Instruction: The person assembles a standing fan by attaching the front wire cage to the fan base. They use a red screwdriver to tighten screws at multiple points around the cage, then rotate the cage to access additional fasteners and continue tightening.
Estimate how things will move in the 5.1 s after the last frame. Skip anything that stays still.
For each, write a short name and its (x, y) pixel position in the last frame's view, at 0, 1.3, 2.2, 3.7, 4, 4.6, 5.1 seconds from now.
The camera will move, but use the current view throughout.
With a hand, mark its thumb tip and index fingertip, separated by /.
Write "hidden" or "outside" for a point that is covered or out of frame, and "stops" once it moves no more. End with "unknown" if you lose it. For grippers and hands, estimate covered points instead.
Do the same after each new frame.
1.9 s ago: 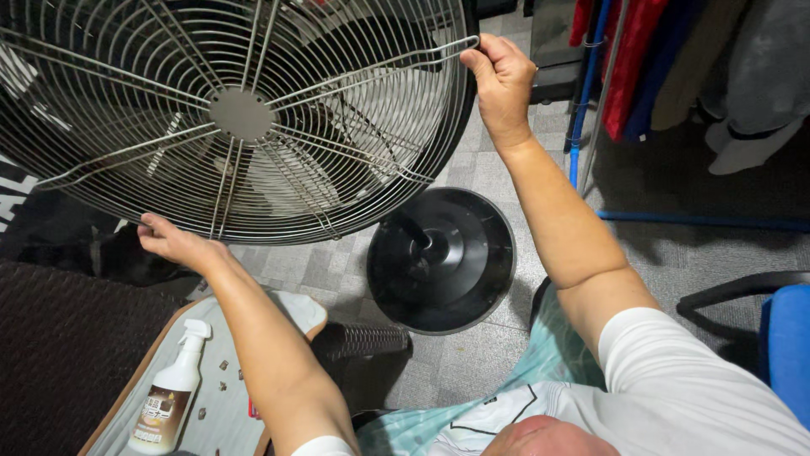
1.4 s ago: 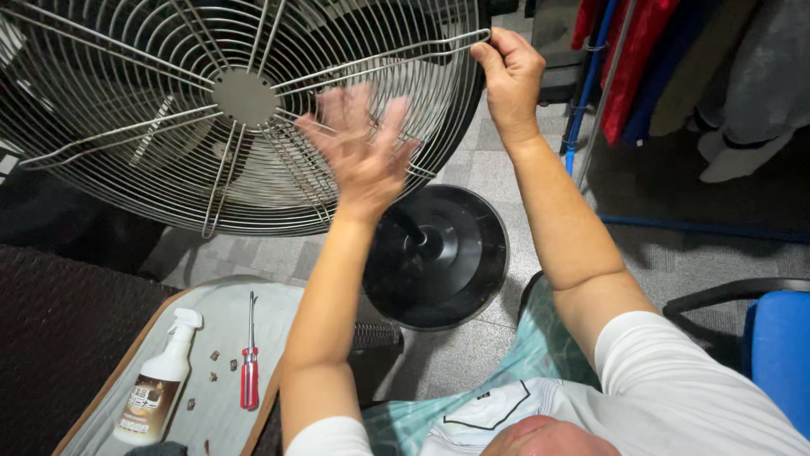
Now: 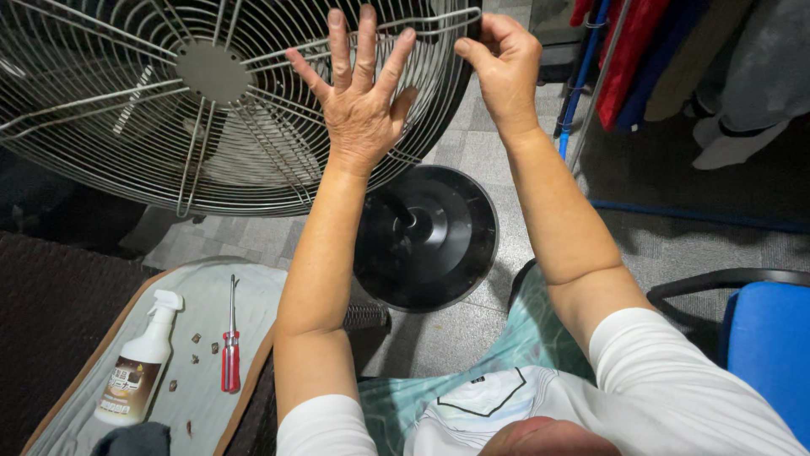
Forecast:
round wire fan cage: (213, 72) hidden hidden (205, 110) (199, 109) (190, 96) (190, 96)
small metal clip: (196, 338) (196, 338) hidden (446, 93) (444, 85) (434, 74) (425, 64)
left hand: (414, 85)/(410, 38) (164, 386)/(163, 385) (188, 337)/(185, 339) (441, 91)/(441, 85) (442, 90)/(441, 79) (418, 58)/(410, 50) (419, 67)/(417, 57)

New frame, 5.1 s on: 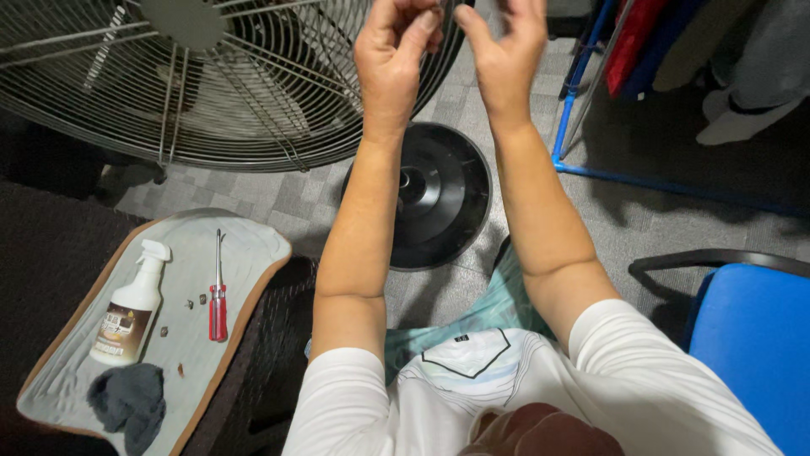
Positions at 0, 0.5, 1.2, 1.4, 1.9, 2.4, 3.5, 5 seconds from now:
round wire fan cage: (184, 19) (184, 19) (184, 19) (184, 19) (184, 19) (184, 19) (184, 19) outside
small metal clip: (438, 11) (456, 59) (470, 63) (471, 43) outside outside outside outside
left hand: (431, 15)/(429, 3) (449, 62)/(448, 49) (461, 79)/(467, 51) (451, 86)/(464, 68) (415, 84)/(446, 64) (416, 81)/(449, 70) (427, 72)/(464, 61) (457, 7)/outside
right hand: (465, 8)/outside (456, 72)/(468, 57) (479, 64)/(489, 55) (485, 43)/(496, 34) (463, 2)/outside outside outside outside

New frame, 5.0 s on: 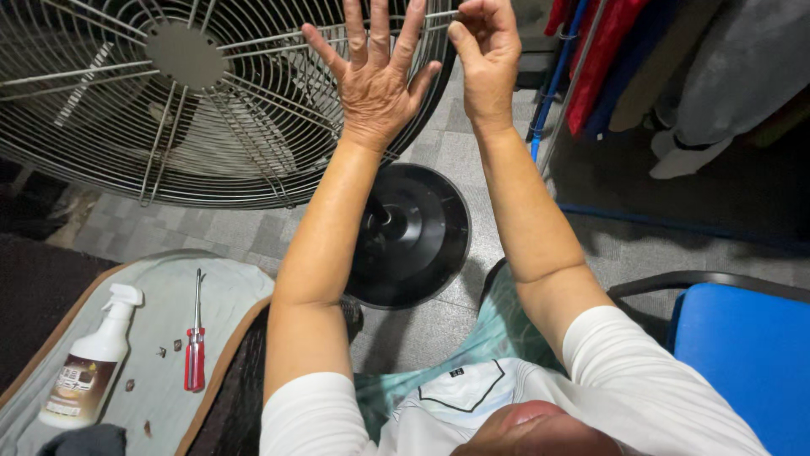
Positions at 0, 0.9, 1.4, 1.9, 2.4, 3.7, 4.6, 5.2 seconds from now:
round wire fan cage: (186, 54) (189, 58) (186, 62) (186, 60) (191, 79) stops
red-handled screwdriver: (196, 333) (196, 333) (196, 333) (196, 333) (196, 333) (194, 338) (400, 127) (402, 117)
small metal clip: (457, 15) (462, 14) (453, 7) (454, 8) (458, 17) hidden hidden (440, 37)
left hand: (435, 60)/(418, 7) (432, 39)/(452, 15) (439, 29)/(445, 19) (438, 23)/(447, 13) (425, 28)/(433, 3) (207, 353)/(193, 357) (390, 147)/(380, 121) (393, 134)/(384, 113)
right hand: (454, 25)/(466, 10) (454, 20)/(454, 4) (450, 25)/(449, 12) (452, 28)/(451, 8) (454, 28)/(454, 7) (464, 39)/(470, 40) (441, 29)/(443, 40) (442, 32)/(440, 30)

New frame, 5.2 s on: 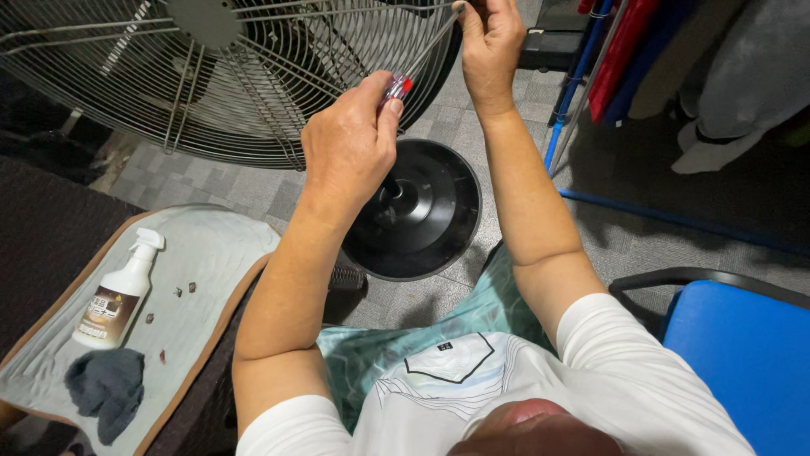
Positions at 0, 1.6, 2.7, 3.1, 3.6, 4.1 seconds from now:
red-handled screwdriver: (404, 81) (206, 262) (149, 180) stops
small metal clip: (461, 6) hidden outside outside hidden hidden
left hand: (395, 99)/(390, 77) (225, 265)/(202, 256) outside outside unknown
right hand: (463, 1)/outside outside outside outside unknown

